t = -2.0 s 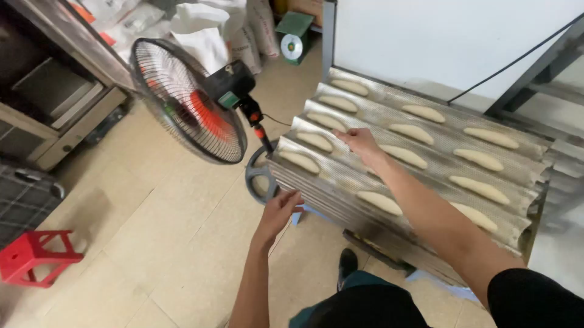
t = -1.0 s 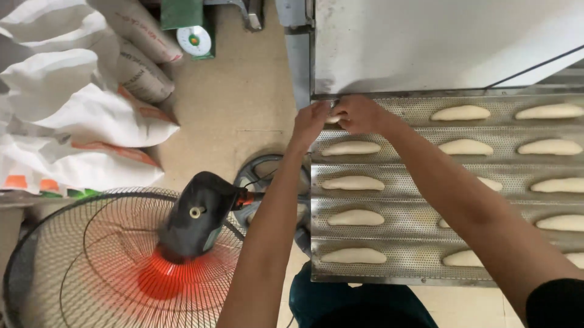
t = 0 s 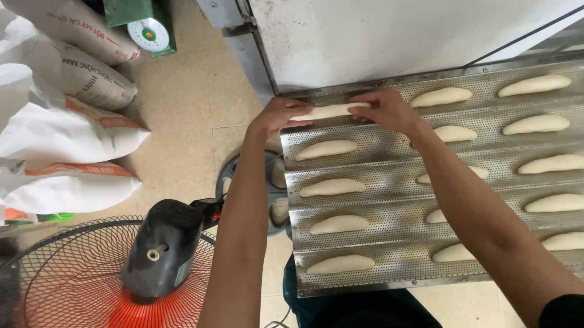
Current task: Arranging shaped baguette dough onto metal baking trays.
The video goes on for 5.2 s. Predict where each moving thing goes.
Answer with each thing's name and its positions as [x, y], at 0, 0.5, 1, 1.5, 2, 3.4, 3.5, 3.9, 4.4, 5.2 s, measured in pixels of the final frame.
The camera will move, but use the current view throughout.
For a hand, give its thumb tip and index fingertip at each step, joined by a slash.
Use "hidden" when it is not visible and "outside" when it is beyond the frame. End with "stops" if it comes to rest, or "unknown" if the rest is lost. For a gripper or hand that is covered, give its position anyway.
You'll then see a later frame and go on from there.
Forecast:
shaped baguette dough: [339, 224] [339, 224] [339, 224] [339, 224] [339, 224] [339, 224] [339, 224] [339, 224] [317, 227] [330, 225]
left hand: [316, 110]/[312, 108] [304, 117]/[294, 110] [308, 128]/[315, 136] [316, 133]/[313, 129] [300, 145]/[285, 134] [315, 181]/[311, 171] [312, 185]/[308, 174] [303, 186]/[304, 176] [311, 204]/[316, 201] [315, 212]/[309, 200]
right hand: [354, 109]/[351, 100] [358, 109]/[355, 99] [315, 159]/[311, 141] [344, 145]/[335, 131] [357, 144]/[357, 134] [343, 186]/[341, 172] [346, 183]/[344, 172] [356, 181]/[351, 169] [317, 222]/[312, 210] [353, 215]/[352, 205]

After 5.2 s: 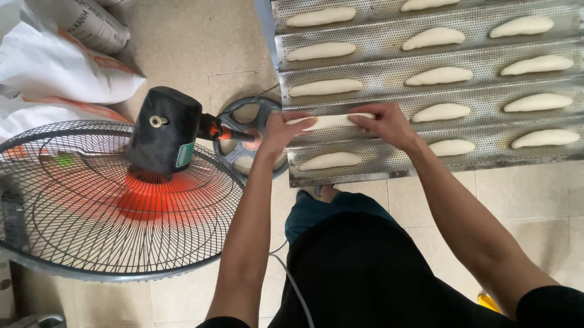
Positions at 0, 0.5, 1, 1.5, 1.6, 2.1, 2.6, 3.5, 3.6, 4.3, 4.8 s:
shaped baguette dough: [330, 121] [331, 129] [355, 100] stops
shaped baguette dough: [330, 161] [330, 161] [330, 161] [334, 160] [334, 159] [335, 155] [340, 155] [389, 117] stops
shaped baguette dough: [431, 3] hidden hidden hidden hidden hidden hidden [425, 6] [437, 5] outside [441, 2]
left hand: [314, 121]/[309, 113] [307, 131]/[297, 118] [300, 137]/[300, 129] [330, 151]/[325, 151] [333, 160]/[326, 151] [315, 148]/[311, 142] [305, 150]/[293, 143] outside/[400, 9] outside/[404, 12] [405, 11]/[394, 12] [384, 24]/[383, 18]
right hand: [352, 120]/[351, 113] [363, 125]/[364, 116] [338, 144]/[335, 131] [337, 167]/[334, 151] [345, 165]/[341, 149] [360, 153]/[358, 141] [368, 154]/[365, 140] [406, 29]/[403, 18] [421, 22]/[413, 8] [449, 9]/[444, 1] [450, 13]/[445, 6]

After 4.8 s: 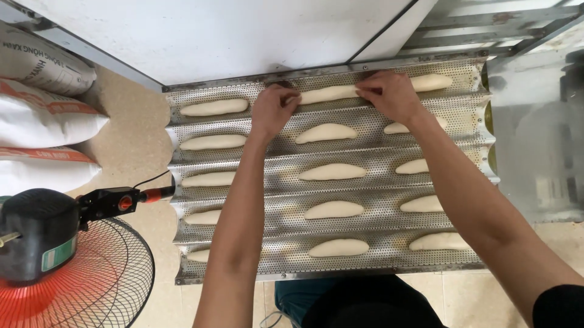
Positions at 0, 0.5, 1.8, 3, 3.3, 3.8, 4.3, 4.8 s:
shaped baguette dough: [326, 133] [311, 136] [325, 127] [326, 122] stops
shaped baguette dough: [332, 172] [332, 172] [332, 172] [331, 159] [329, 162] [327, 160] stops
left hand: [298, 98]/[299, 91] [302, 123]/[303, 120] [301, 128]/[292, 122] [332, 159]/[330, 143] [314, 162]/[311, 153] [302, 165]/[294, 150] [325, 178]/[334, 186] [336, 184]/[332, 174]
right hand: [360, 90]/[354, 84] [313, 142]/[308, 133] [359, 123]/[360, 115] [348, 167]/[346, 149] [356, 160]/[356, 149] [364, 153]/[365, 145] [329, 202]/[323, 187] [346, 190]/[341, 174]

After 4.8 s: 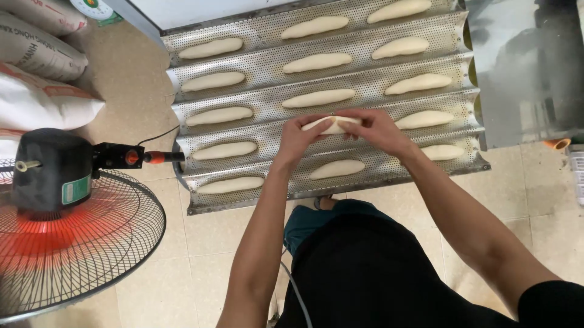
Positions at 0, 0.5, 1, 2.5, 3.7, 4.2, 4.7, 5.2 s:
shaped baguette dough: [332, 125] [325, 136] stops
shaped baguette dough: [337, 169] [337, 169] [337, 169] [321, 168] [329, 166] stops
shaped baguette dough: [399, 10] [399, 10] hidden hidden [395, 8] outside outside outside
left hand: [331, 122]/[327, 116] [300, 139]/[295, 135] [299, 143]/[296, 137] [298, 167]/[289, 160] [382, 14]/[372, 13] [412, 11]/[402, 6] [392, 15]/[381, 12] [374, 33]/[365, 34]
right hand: [341, 126]/[336, 114] [352, 133]/[355, 126] [339, 152]/[334, 144] [354, 156]/[355, 146] [391, 21]/[376, 13] [429, 17]/outside [447, 10]/outside [408, 44]/[400, 41]

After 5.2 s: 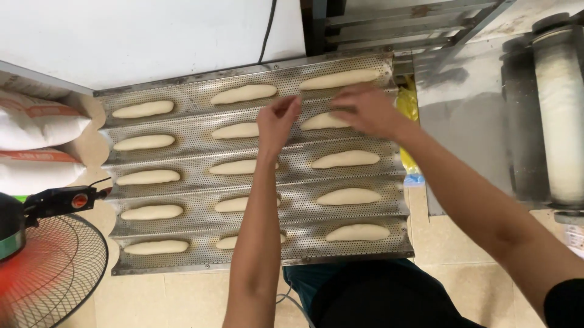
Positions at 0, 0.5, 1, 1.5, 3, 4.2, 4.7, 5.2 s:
shaped baguette dough: [346, 159] [346, 159] [346, 159] [346, 159] [338, 152] [329, 163] stops
shaped baguette dough: [349, 197] [349, 197] [349, 197] [349, 197] [349, 197] [313, 196] [332, 196] [339, 200]
left hand: [300, 100]/[297, 98] [323, 118]/[318, 116] [318, 117]/[314, 113] [301, 125]/[295, 118] [338, 148]/[333, 141] [306, 182]/[306, 175] [333, 190]/[328, 181] [322, 187]/[319, 181]
right hand: [333, 114]/[330, 108] [331, 132]/[329, 114] [361, 117]/[359, 105] [368, 120]/[367, 111] [351, 154]/[345, 138] [317, 194]/[311, 181] [348, 199]/[343, 180] [362, 192]/[360, 181]

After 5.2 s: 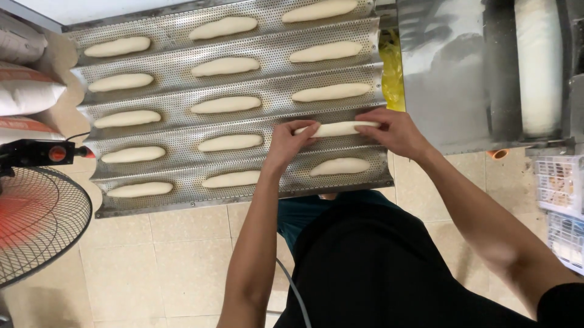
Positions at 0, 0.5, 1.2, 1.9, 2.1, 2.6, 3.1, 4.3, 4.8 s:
shaped baguette dough: [339, 167] [339, 167] [341, 154] [338, 150] [334, 149] [334, 147] [330, 165] hidden hidden
left hand: [318, 128]/[315, 125] [310, 131]/[294, 123] [340, 145]/[337, 141] [312, 145]/[313, 142] [304, 146]/[303, 142] [301, 156]/[300, 146] [233, 182]/[243, 176] outside outside
right hand: [359, 132]/[357, 121] [368, 129]/[364, 119] [347, 159]/[343, 143] [374, 149]/[374, 138] [372, 149]/[369, 139] [374, 149]/[368, 138] [292, 147]/[284, 142] outside outside

